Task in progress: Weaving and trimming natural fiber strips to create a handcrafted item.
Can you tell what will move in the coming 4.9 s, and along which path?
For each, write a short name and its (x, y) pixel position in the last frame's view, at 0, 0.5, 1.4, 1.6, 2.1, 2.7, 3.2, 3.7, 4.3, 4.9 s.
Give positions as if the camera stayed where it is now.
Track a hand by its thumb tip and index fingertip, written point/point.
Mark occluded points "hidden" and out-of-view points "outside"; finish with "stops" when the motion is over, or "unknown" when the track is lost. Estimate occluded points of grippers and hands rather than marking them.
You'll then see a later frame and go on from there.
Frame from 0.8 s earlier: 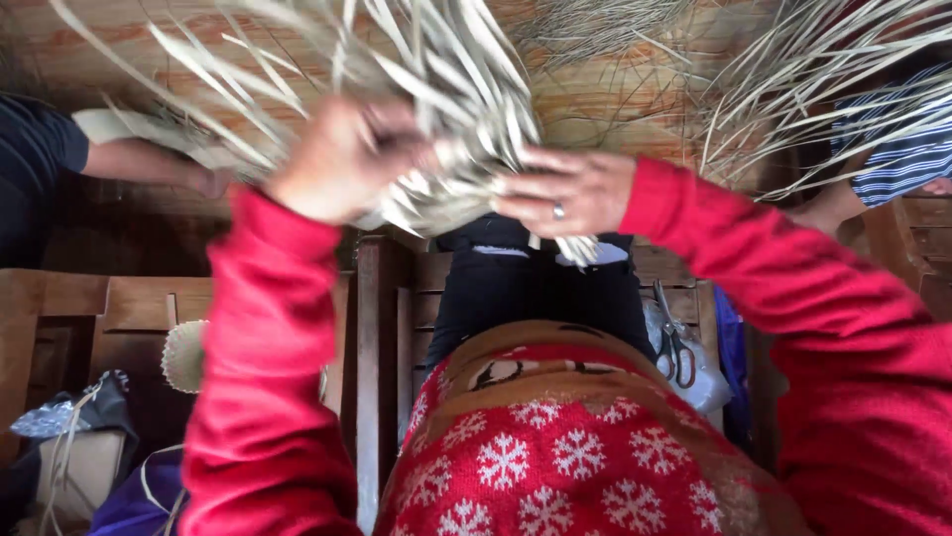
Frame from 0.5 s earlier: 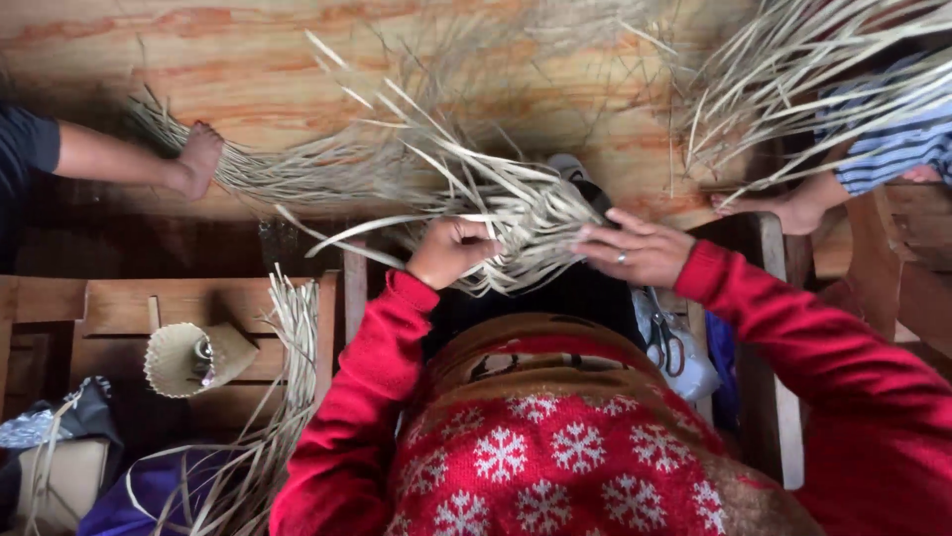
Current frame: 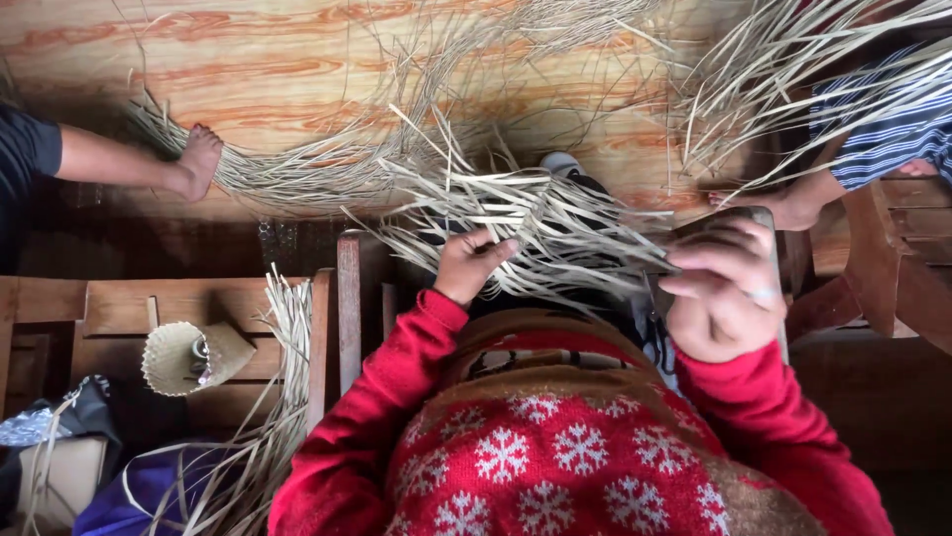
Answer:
partly woven fiber piece with loose strips: (524, 231) (500, 224) (487, 241) (521, 237) (517, 256) (539, 235) (522, 233) (519, 232) (522, 228) (534, 233)
left hand: (521, 242)/(516, 241) (533, 250)/(526, 250) (527, 256)/(525, 245) (520, 268)/(518, 256) (443, 289)/(431, 267) (531, 258)/(525, 247) (524, 257)/(520, 248) (533, 257)/(532, 255) (525, 257)/(516, 248) (532, 244)/(527, 241)
right hand: (683, 264)/(655, 287) (522, 217)/(540, 224) (485, 211)/(498, 204) (533, 296)/(548, 270) (562, 287)/(573, 290) (558, 293)/(559, 278) (534, 240)/(533, 237) (543, 236)/(541, 228) (508, 261)/(510, 260) (450, 384)/(431, 383)

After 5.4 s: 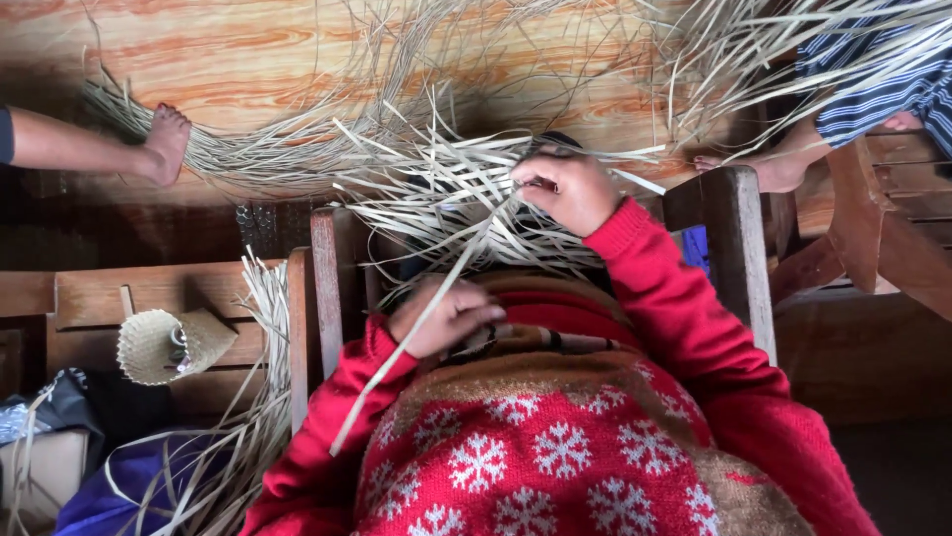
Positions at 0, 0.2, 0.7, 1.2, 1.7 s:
left hand: (501, 307)/(487, 311) (497, 273)/(514, 250) (516, 220)/(506, 221) (507, 228)/(506, 225) (493, 224)/(497, 215)
right hand: (520, 194)/(516, 181) (508, 198)/(506, 184) (523, 217)/(517, 192) (529, 219)/(508, 179) (526, 222)/(522, 220)

